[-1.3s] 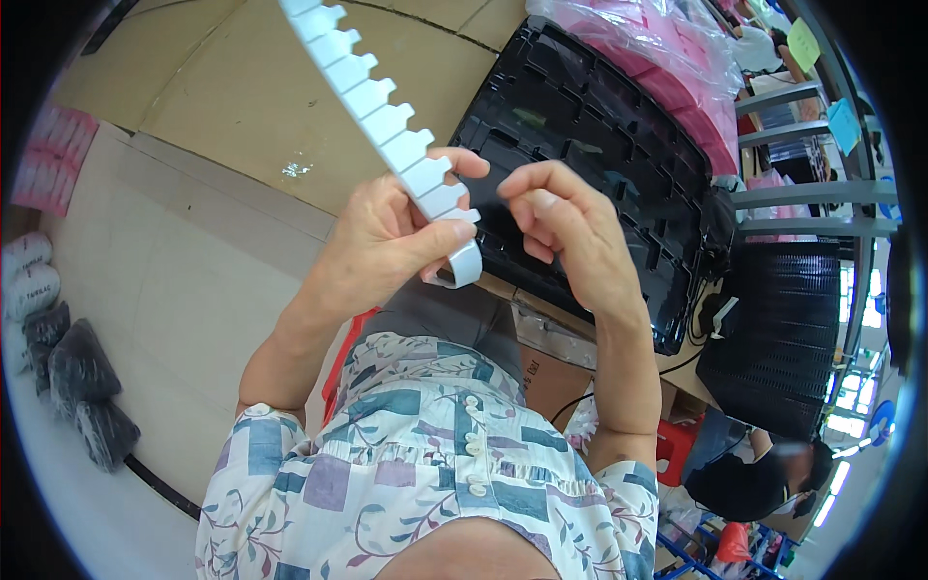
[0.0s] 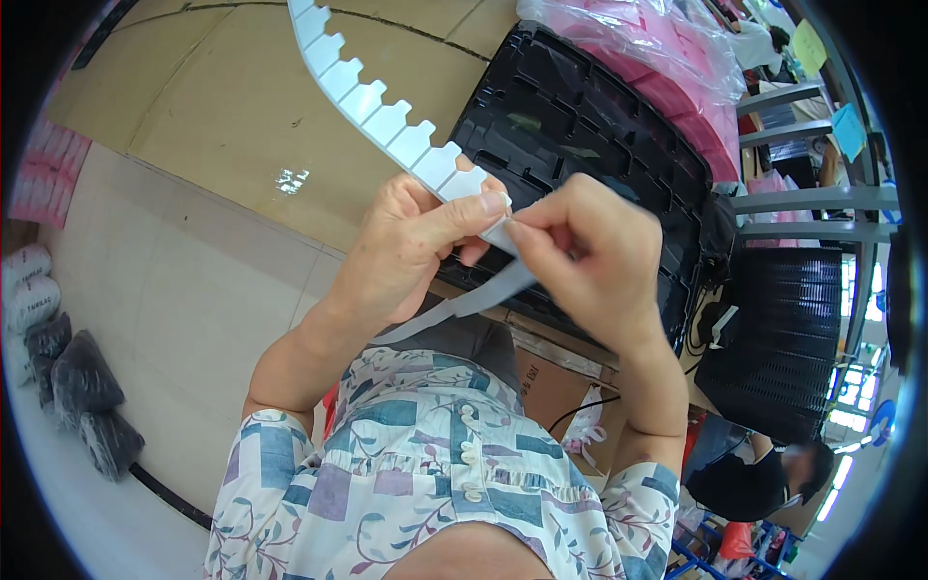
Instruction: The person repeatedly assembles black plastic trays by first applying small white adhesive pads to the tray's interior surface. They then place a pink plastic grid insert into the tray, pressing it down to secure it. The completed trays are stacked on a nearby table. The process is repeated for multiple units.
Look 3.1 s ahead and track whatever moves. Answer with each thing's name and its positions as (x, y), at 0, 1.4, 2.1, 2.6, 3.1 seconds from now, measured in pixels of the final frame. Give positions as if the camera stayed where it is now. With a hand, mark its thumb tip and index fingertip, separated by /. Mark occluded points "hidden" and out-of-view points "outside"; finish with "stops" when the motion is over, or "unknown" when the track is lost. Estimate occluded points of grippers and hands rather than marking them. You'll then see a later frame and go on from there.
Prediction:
long strip of white adhesive pads: (389, 128) (336, 83) (335, 90) (338, 85) (424, 74)
small white adhesive tab: (499, 232) (542, 62) (538, 61) (543, 58) hidden
left hand: (492, 200)/(492, 202) (499, 239)/(488, 240) (498, 242)/(489, 240) (495, 238)/(485, 239) (488, 189)/(498, 172)
right hand: (524, 233)/(531, 223) (555, 52)/(560, 53) (546, 54)/(555, 55) (556, 49)/(558, 53) (599, 144)/(578, 126)

